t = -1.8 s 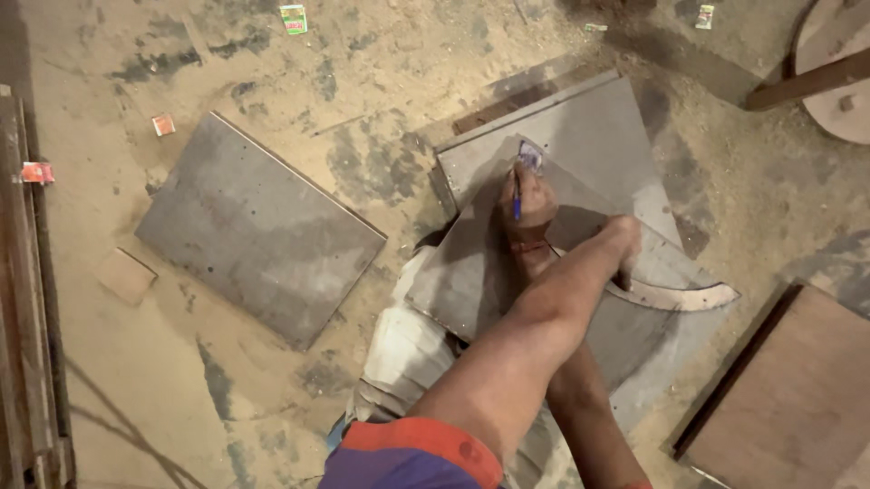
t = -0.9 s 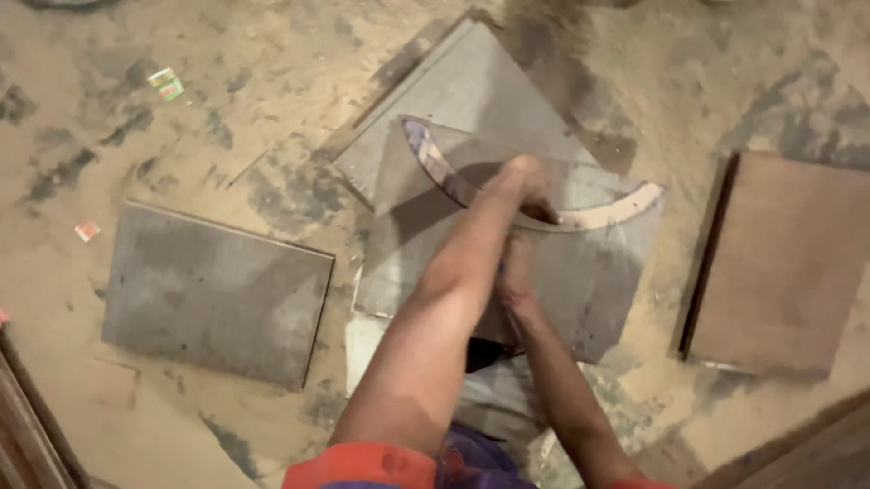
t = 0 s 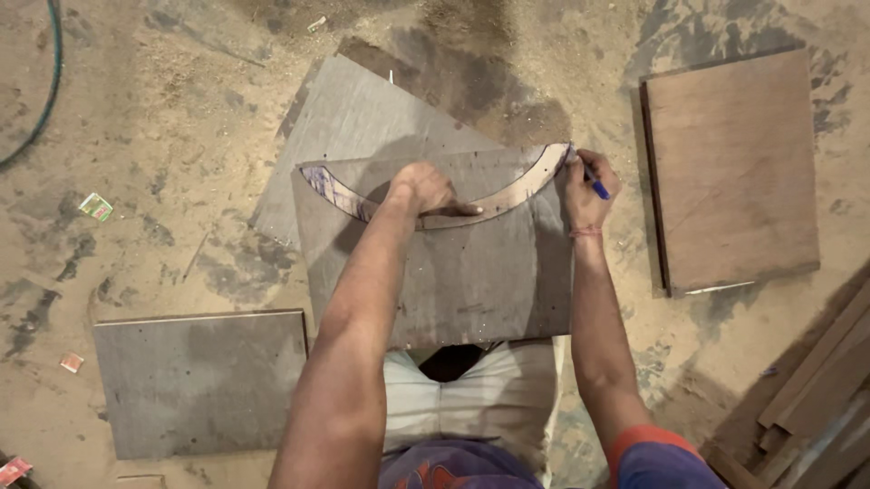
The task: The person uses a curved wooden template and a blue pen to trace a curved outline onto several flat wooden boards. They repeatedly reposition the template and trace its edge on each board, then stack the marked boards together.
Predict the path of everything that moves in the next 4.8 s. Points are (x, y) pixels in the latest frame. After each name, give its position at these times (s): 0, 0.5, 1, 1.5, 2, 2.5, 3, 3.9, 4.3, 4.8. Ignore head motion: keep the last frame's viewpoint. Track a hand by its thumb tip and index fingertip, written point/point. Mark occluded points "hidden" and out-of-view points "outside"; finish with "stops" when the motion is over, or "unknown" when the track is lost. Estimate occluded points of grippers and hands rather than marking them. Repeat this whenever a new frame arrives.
curved wooden template: (442, 221) (443, 221) (445, 218) (443, 216) (448, 247) (446, 247) (449, 245) stops
blue pen: (594, 182) (565, 212) (508, 245) (564, 178) (566, 222) (569, 221) (571, 218) (569, 218) (566, 218) (562, 215)
left hand: (469, 217)/(451, 203) (474, 215)/(453, 201) (470, 209)/(459, 199) (364, 187)/(333, 150) (367, 222)/(324, 194) (362, 225)/(318, 201) (365, 221)/(322, 197) (363, 220)/(319, 199) (364, 221)/(327, 199) (447, 252)/(420, 223)
right hand: (577, 156)/(579, 152) (551, 194)/(552, 191) (495, 223)/(497, 216) (549, 154)/(574, 127) (554, 195)/(578, 173) (552, 197)/(575, 171) (553, 195)/(578, 170) (551, 192)/(572, 170) (539, 197)/(572, 171) (536, 193)/(569, 169)

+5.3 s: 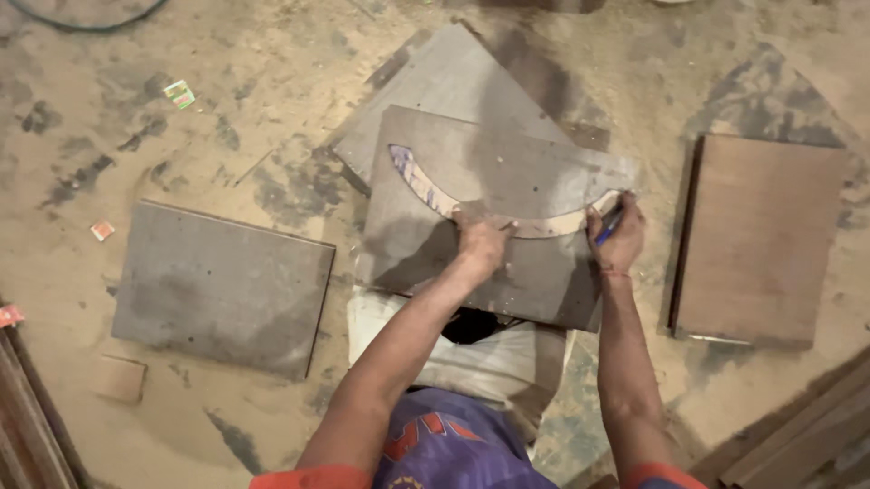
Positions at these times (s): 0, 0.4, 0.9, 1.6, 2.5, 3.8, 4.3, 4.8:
curved wooden template: (506, 225) (509, 235) (506, 240) (504, 231) (484, 230) (483, 227) stops
blue pen: (606, 231) (498, 166) (434, 133) (457, 165) (619, 192) (661, 213) (648, 225) (623, 240)
left hand: (506, 256)/(515, 224) (508, 245)/(514, 233) (510, 247)/(521, 231) (505, 254)/(523, 234) (488, 245)/(511, 231) (467, 252)/(500, 228) (465, 254)/(500, 226) (477, 245)/(509, 224)
right hand: (589, 207)/(623, 189) (464, 153)/(459, 149) (400, 142)/(396, 138) (434, 170)/(428, 163) (602, 208)/(593, 202) (628, 203)/(632, 196) (628, 201)/(631, 195) (609, 223)/(614, 218)

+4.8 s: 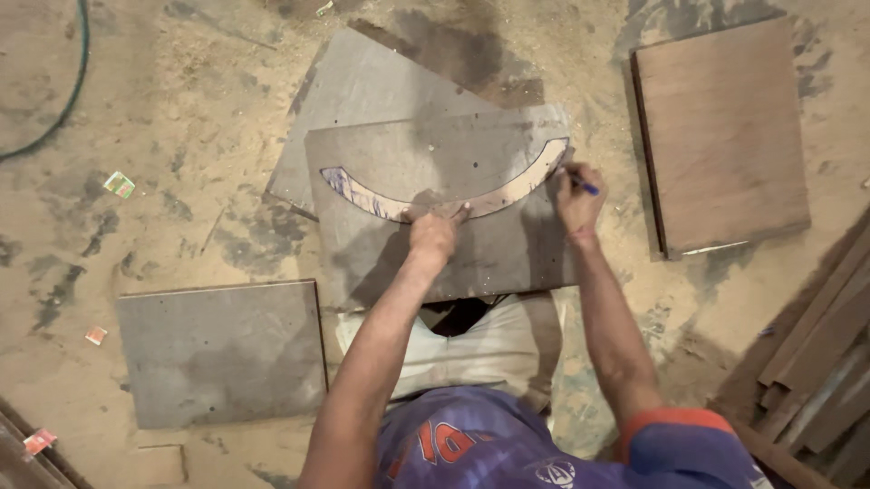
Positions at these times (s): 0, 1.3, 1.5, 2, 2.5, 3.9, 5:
curved wooden template: (449, 209) (457, 207) (460, 207) (466, 208) (472, 211) (461, 209) (452, 206)
blue pen: (582, 183) (573, 191) (519, 227) (436, 219) (345, 210) hidden (557, 173)
left hand: (446, 234)/(472, 202) (459, 221)/(478, 203) (489, 216)/(470, 210) (500, 210)/(467, 211) (508, 210)/(471, 208) (497, 211)/(463, 205) (370, 176)/(357, 143)
right hand: (564, 171)/(567, 165) (557, 171)/(562, 170) (508, 208)/(514, 209) (416, 249)/(415, 228) (327, 189)/(317, 172) (381, 240)/(381, 227) (548, 145)/(567, 119)

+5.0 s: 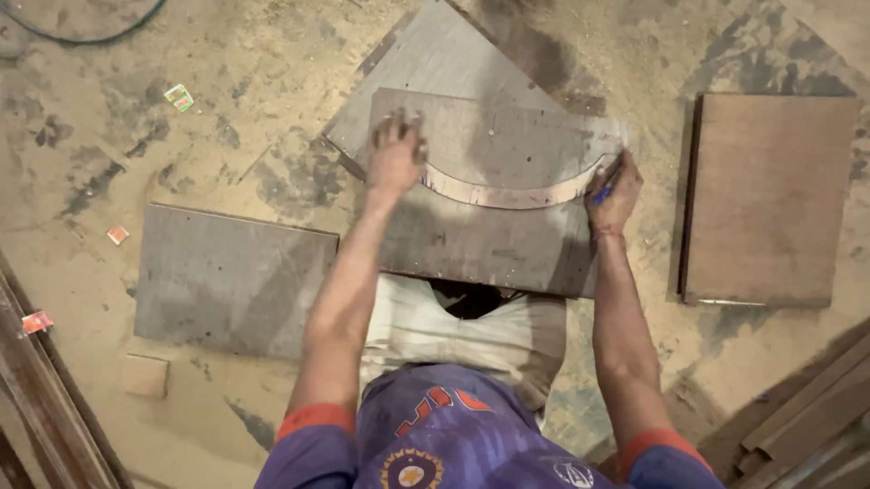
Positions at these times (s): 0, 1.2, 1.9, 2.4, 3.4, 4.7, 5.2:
curved wooden template: (495, 198) (490, 235) (488, 233) (486, 233) (492, 230) (497, 243) (493, 239)
blue pen: (604, 192) (599, 235) (600, 233) (599, 233) (598, 226) (413, 144) (427, 158)
left hand: (424, 149)/(421, 115) (407, 197)/(387, 165) (410, 192)/(384, 157) (408, 195)/(387, 161) (449, 214)/(428, 193) (520, 270)/(520, 235) (511, 274)/(515, 241)
right hand: (602, 163)/(628, 142) (592, 209)/(621, 193) (590, 205)/(618, 192) (587, 206)/(618, 192) (585, 201)/(618, 184) (385, 155)/(384, 152) (404, 165)/(400, 158)

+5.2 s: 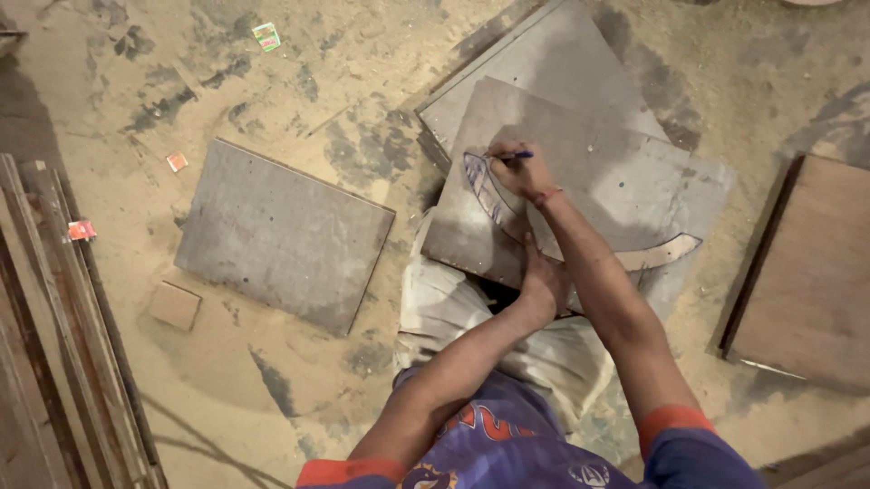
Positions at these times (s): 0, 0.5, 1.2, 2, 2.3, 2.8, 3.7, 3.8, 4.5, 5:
curved wooden template: (551, 250) (554, 249) (537, 244) (539, 244) (537, 242) (538, 237) (548, 237) (547, 238) (546, 247) (564, 254)
blue pen: (511, 155) (532, 204) (680, 227) (726, 224) (734, 259) (695, 272) (662, 289) (672, 288) (582, 296) (528, 251)
left hand: (561, 289)/(573, 257) (562, 273)/(570, 247) (537, 285)/(564, 255) (538, 287)/(564, 253) (538, 281)/(563, 250) (534, 278)/(562, 247) (549, 236)/(562, 234) (561, 247)/(546, 234) (569, 258)/(553, 242) (587, 266)/(569, 246)
right hand: (487, 157)/(483, 149) (514, 212)/(512, 200) (663, 242)/(657, 233) (695, 235)/(691, 226) (704, 238)/(707, 234) (683, 252)/(685, 248) (655, 267)/(660, 263) (669, 266)/(676, 261) (586, 277)/(591, 274) (489, 252)/(498, 239)

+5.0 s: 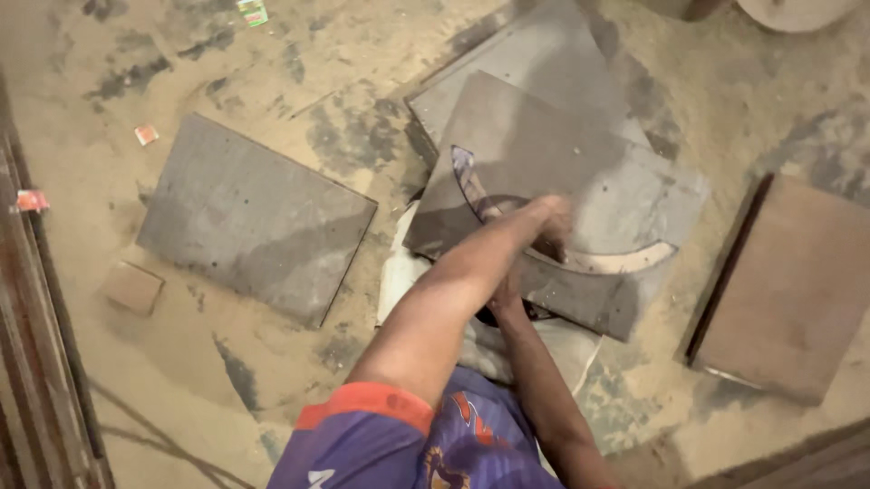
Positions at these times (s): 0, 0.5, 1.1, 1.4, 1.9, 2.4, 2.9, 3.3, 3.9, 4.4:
curved wooden template: (544, 255) (553, 260) (545, 258) (540, 256) (534, 254) (533, 241) (514, 271) stops
blue pen: (510, 250) (455, 197) (445, 190) (505, 237) (592, 307) (637, 271) (619, 303) (624, 303) (630, 302) (631, 307)
left hand: (565, 268)/(549, 248) (574, 272)/(556, 253) (565, 274)/(550, 252) (561, 274)/(549, 251) (563, 257)/(553, 243) (477, 195)/(474, 148) (454, 231)/(449, 185) (458, 232)/(436, 175) (461, 227)/(437, 169) (460, 224)/(436, 167)
right hand: (471, 249)/(481, 236) (449, 180)/(449, 156) (443, 167)/(442, 138) (454, 232)/(466, 203) (578, 289)/(582, 283) (640, 254)/(659, 235) (619, 285)/(642, 271) (619, 286)/(653, 273) stops

